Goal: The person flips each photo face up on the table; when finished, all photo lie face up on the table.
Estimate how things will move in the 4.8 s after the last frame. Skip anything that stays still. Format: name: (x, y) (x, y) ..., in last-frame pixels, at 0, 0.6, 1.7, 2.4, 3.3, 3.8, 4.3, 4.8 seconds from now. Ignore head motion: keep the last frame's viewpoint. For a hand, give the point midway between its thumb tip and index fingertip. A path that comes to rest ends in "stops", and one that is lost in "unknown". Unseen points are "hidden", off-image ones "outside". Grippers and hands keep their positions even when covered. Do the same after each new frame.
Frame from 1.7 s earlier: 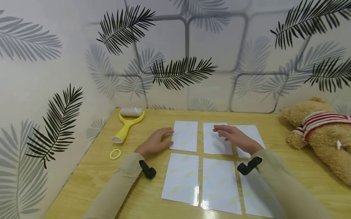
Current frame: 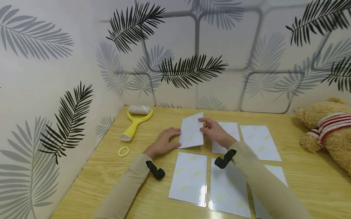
photo of a potted plant: (191, 131) (191, 127) (187, 128) (191, 134) (197, 135) (193, 135) stops
left hand: (181, 136) (177, 126) (179, 116) (192, 127) (190, 139) (186, 138) (189, 136) (207, 139)
right hand: (198, 123) (199, 122) (192, 122) (199, 114) (205, 131) (201, 132) (212, 133) (232, 133)

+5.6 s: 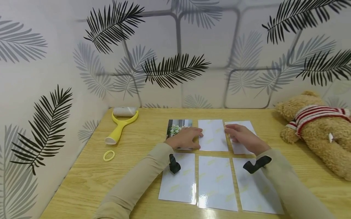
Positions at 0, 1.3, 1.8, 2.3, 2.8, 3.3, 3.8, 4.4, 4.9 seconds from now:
photo of pink flowers: (212, 135) (210, 127) (206, 128) (207, 129) (210, 129) (214, 137) (212, 137) (209, 135) (208, 134)
left hand: (201, 139) (195, 124) (195, 123) (202, 123) (210, 131) (209, 141) (206, 143) (203, 140) (206, 139)
right hand: (222, 126) (214, 125) (208, 128) (207, 120) (215, 118) (220, 130) (216, 131) (211, 132) (222, 130)

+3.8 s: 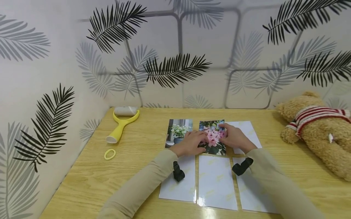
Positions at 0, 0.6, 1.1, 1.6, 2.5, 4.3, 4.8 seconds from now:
left hand: (206, 143) (204, 140) (207, 139) (221, 140) (235, 143) (230, 143) (232, 140)
right hand: (217, 130) (211, 131) (223, 130) (242, 136) (247, 135) unknown

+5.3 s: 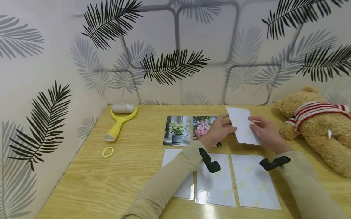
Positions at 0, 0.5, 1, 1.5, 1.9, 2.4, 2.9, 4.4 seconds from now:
photo of orange maple leaves: (243, 126) (239, 128) (243, 130) (242, 132) (239, 131) stops
left hand: (230, 120) (237, 119) (237, 137) (233, 141) (231, 138) (231, 136) (206, 144) (167, 173)
right hand: (244, 119) (238, 114) (243, 119) (242, 125) (240, 126) (239, 124) (214, 141) (195, 150)

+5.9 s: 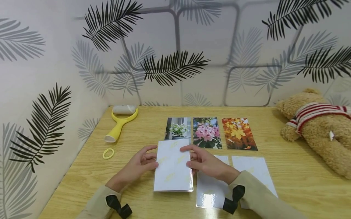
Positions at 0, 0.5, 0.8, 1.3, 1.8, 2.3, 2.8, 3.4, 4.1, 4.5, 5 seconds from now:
photo of red flowers: (173, 165) (167, 174) (165, 172) (173, 173) (182, 180) (178, 181) (174, 175) stops
left hand: (161, 151) (162, 153) (165, 151) (175, 160) (182, 175) (175, 177) (171, 172) (183, 171) (203, 184) stops
right hand: (183, 153) (178, 162) (176, 157) (180, 149) (189, 153) (191, 165) (188, 164) (214, 155) (220, 153) (221, 150) (219, 165)

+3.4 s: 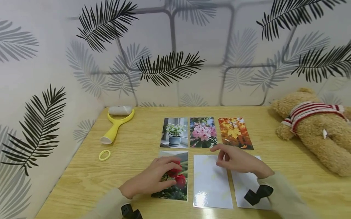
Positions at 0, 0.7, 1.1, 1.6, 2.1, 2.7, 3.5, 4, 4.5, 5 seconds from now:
photo of feathery reeds: (212, 180) (212, 180) (212, 179) (212, 179) (209, 170) (205, 169) (211, 174) (218, 177) (225, 176) (227, 182)
left hand: (180, 171) (200, 183) (200, 184) (199, 184) (193, 161) (191, 155) (206, 161) (214, 167) (221, 177) (219, 186)
right hand: (210, 154) (216, 152) (218, 150) (215, 165) (215, 157) (211, 157) (216, 152) (223, 148) (222, 155) (227, 166)

